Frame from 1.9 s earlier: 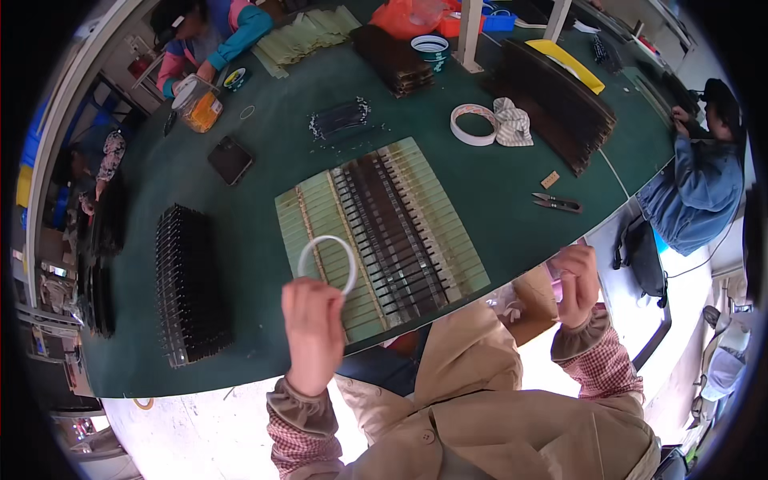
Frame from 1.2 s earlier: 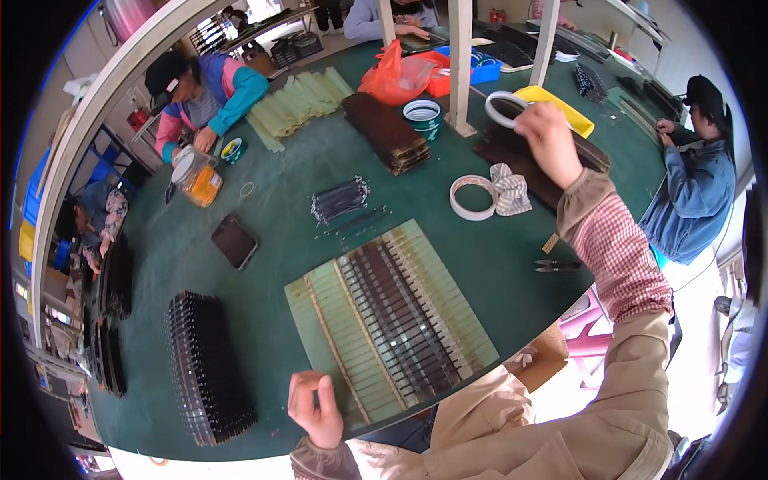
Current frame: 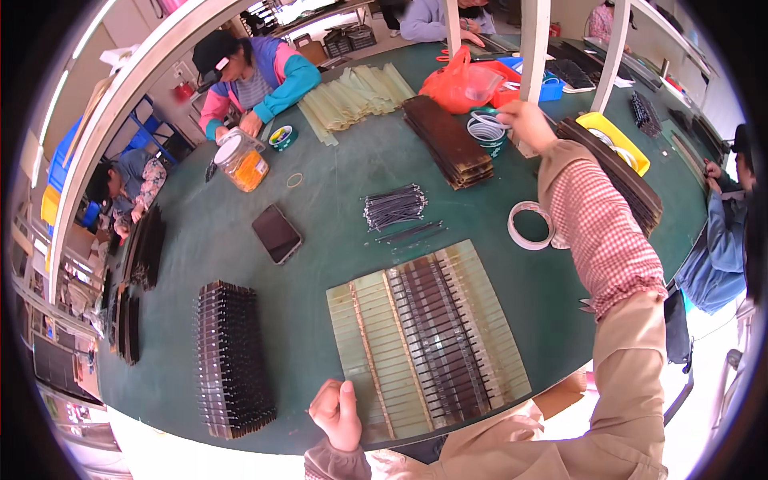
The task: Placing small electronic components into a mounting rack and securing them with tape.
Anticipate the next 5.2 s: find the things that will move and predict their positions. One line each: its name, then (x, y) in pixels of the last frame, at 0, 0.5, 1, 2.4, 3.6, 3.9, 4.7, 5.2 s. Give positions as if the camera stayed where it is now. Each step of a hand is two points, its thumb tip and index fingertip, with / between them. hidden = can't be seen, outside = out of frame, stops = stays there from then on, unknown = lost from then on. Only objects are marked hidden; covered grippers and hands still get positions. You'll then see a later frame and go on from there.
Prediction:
green tape roll: (487, 122) (461, 328) (440, 417) (414, 391) (425, 402) (432, 405) (441, 408) (434, 401)
black thread snips: (586, 305) (586, 305) (586, 305) (586, 305) (475, 423) (468, 424) (555, 312) (572, 303)
left hand: (342, 380)/(345, 403) (358, 380)/(371, 362) (418, 421)/(433, 417) (402, 406)/(411, 386) (433, 431)/(434, 414) (440, 435)/(440, 418) (439, 439)/(443, 420) (465, 417)/(461, 404)
right hand: (497, 122)/(495, 117) (491, 276)/(476, 276) (460, 395)/(439, 392) (454, 412)/(439, 400) (468, 420)/(468, 427) (458, 429)/(458, 437) (549, 311)/(544, 308) (500, 402)/(496, 396)

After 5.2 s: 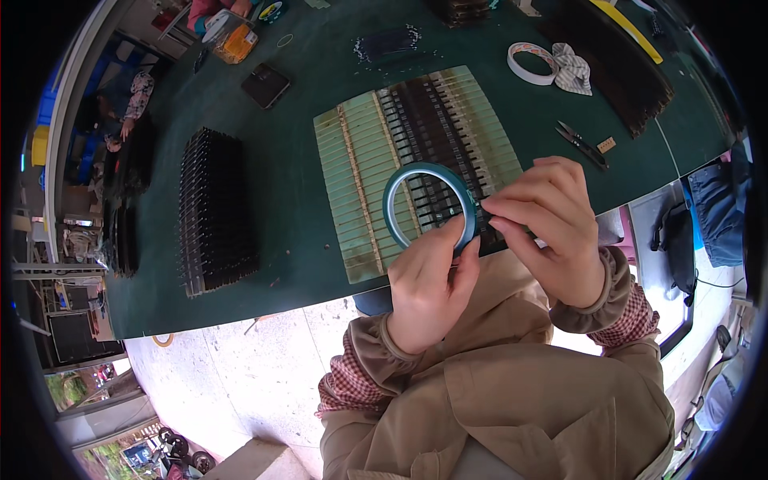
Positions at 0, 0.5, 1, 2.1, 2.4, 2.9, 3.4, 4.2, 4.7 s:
green tape roll: (428, 208) (431, 204) (507, 259) (589, 275) (588, 266) (592, 269) (586, 265) (588, 285) (552, 279)
black thread snips: (582, 144) (582, 144) (582, 144) (582, 144) (582, 144) (582, 144) (634, 196) (616, 298) (580, 160)
left hand: (468, 243)/(462, 217) (470, 239)/(469, 211) (472, 263)/(491, 257) (587, 304)/(595, 262) (583, 278)/(585, 265) (588, 271)/(587, 271) (583, 262)/(579, 259) (582, 287)/(579, 286) (549, 287)/(545, 283)
right hand: (510, 219)/(505, 201) (504, 197)/(507, 195) (535, 258)/(523, 241) (605, 244)/(613, 240) (614, 244)/(620, 240) (639, 184)/(639, 164) (621, 205)/(618, 195) (612, 293)/(614, 285) (588, 154)/(589, 133)

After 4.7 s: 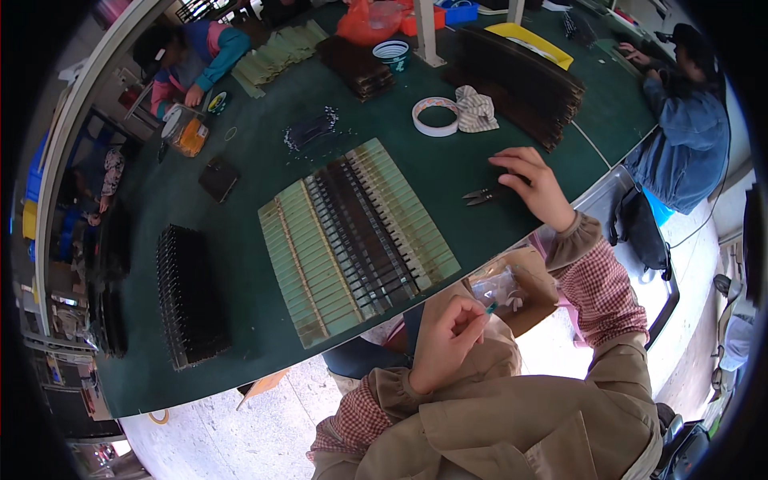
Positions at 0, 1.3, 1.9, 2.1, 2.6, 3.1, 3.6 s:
green tape roll: (490, 310) (317, 377) (302, 374) stops
brown strip with taped components: (360, 234) (360, 234) (360, 234) (360, 234) (368, 225) (333, 199) (173, 299)
left hand: (486, 317)/(482, 315) (287, 363)/(298, 367) (353, 371)/(336, 359) (429, 342)/(427, 310) (432, 338)/(430, 299) (389, 347)/(387, 324) (189, 366)/(204, 367)
right hand: (503, 184)/(499, 164) (545, 147)/(542, 141) (412, 129)/(390, 118) (353, 157)/(331, 148) (328, 153)/(329, 148) (306, 74)/(308, 86) (159, 192)/(160, 191)

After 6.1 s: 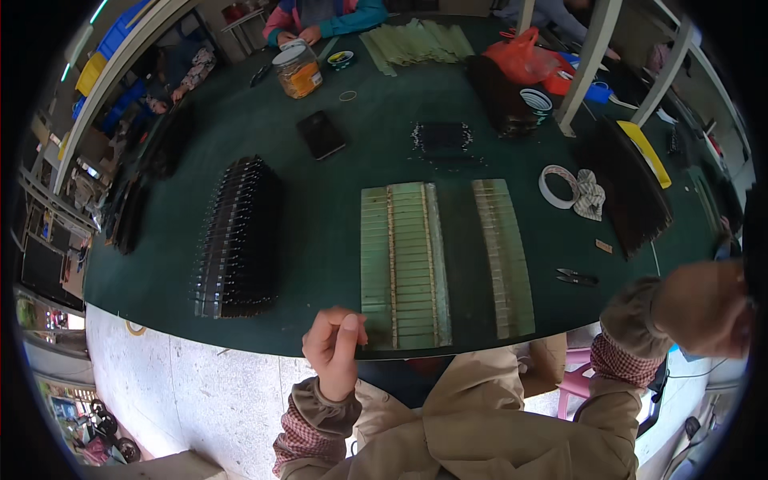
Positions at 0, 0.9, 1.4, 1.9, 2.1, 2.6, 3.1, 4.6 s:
black thread snips: (577, 277) (577, 277) (577, 277) (573, 258) (571, 252) (566, 236) hidden hidden
brown backing strip: hidden (624, 166) (505, 259) (460, 267) (455, 263) stops
left hand: (345, 320)/(353, 326) (346, 293)/(352, 305) (399, 295)/(395, 287) (442, 305)/(445, 268) (440, 304)/(442, 267) (439, 310)/(448, 275) (439, 308)/(446, 276) (427, 296)/(429, 283)

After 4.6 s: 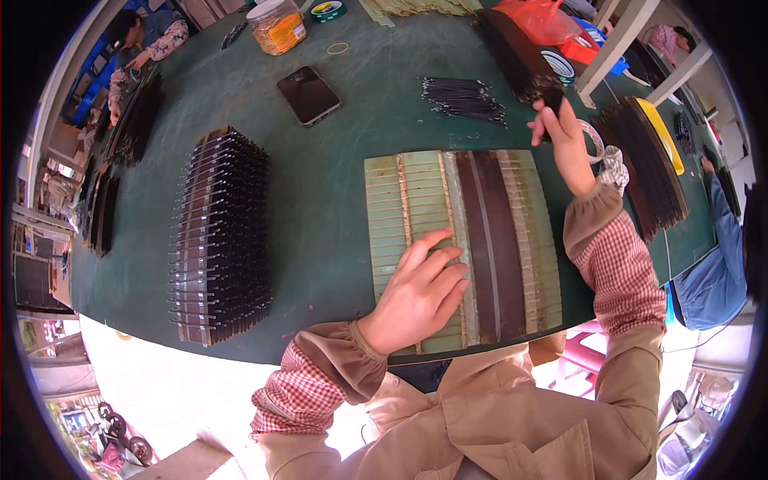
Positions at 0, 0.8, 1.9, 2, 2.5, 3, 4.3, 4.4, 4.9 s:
bunch of small black components: (551, 106) (521, 244) (521, 308) (520, 309) (532, 304) (527, 295) (520, 288) (516, 288) (534, 284)
left hand: (459, 285)/(464, 272) (465, 280)/(465, 276) (441, 345)/(449, 333) (449, 349)/(457, 332) (479, 345)/(482, 319) (437, 339)/(445, 326) (449, 323)/(455, 314) (441, 325)/(449, 312) (466, 339)/(470, 312)
right hand: (530, 114)/(528, 110) (515, 259)/(504, 260) (514, 324)/(513, 307) (511, 325)/(511, 307) (527, 322)/(534, 312) (520, 314)/(520, 299) (513, 307)/(517, 291) (512, 305)/(515, 289) (521, 297)/(529, 283)

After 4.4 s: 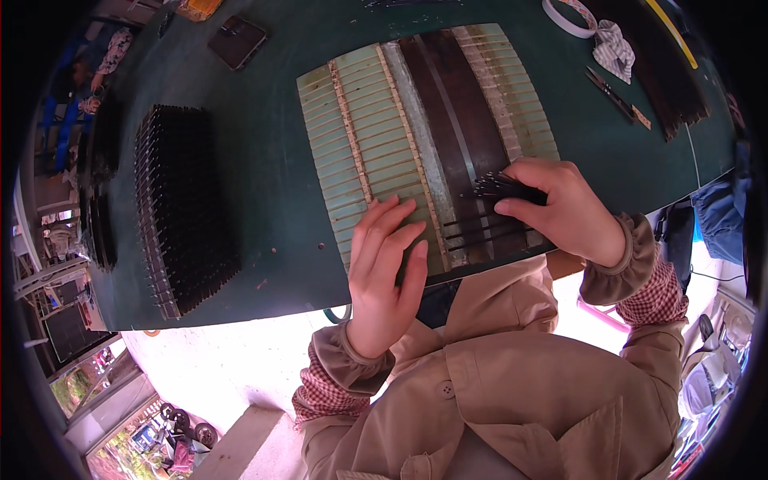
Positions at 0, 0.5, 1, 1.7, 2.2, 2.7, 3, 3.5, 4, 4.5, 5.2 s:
bunch of small black components: (508, 188) (528, 182) (512, 178) (507, 184) (492, 186) (507, 181) (509, 183) (514, 158) (506, 171) (495, 180) (512, 155)
left hand: (416, 246)/(421, 228) (452, 259)/(449, 225) (421, 234)/(424, 220) (418, 244)/(424, 217) (450, 253)/(444, 214) (474, 216)/(460, 204) (476, 209)/(464, 208) (410, 227)/(413, 212) (428, 233)/(432, 204) (457, 219)/(450, 196) (416, 207)/(418, 196)
right hand: (505, 211)/(506, 190) (513, 200)/(521, 180) (505, 202)/(505, 184) (503, 203)/(501, 184) (498, 198)/(500, 177) (511, 213)/(503, 200) (513, 207)/(505, 195) (506, 180)/(502, 162) (498, 188)/(493, 168) (497, 194)/(495, 190) (495, 177)/(497, 164)

